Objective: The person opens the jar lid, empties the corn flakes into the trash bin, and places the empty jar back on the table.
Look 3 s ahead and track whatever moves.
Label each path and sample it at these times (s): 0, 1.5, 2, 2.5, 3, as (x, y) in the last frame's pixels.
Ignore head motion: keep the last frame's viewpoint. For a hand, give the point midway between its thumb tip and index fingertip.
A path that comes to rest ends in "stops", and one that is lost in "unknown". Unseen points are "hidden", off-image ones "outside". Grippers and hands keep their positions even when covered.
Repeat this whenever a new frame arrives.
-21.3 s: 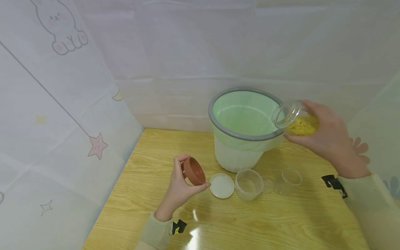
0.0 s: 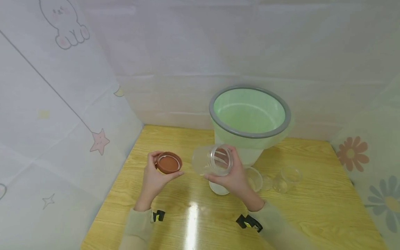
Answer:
clear jar: (212, 160) (192, 174) (192, 176) (190, 176) (194, 173)
reddish-brown jar lid: (169, 163) (168, 172) (169, 175) (172, 177) (172, 177)
left hand: (176, 163) (172, 172) (173, 175) (173, 180) (174, 174)
right hand: (216, 163) (195, 173) (195, 175) (194, 176) (198, 173)

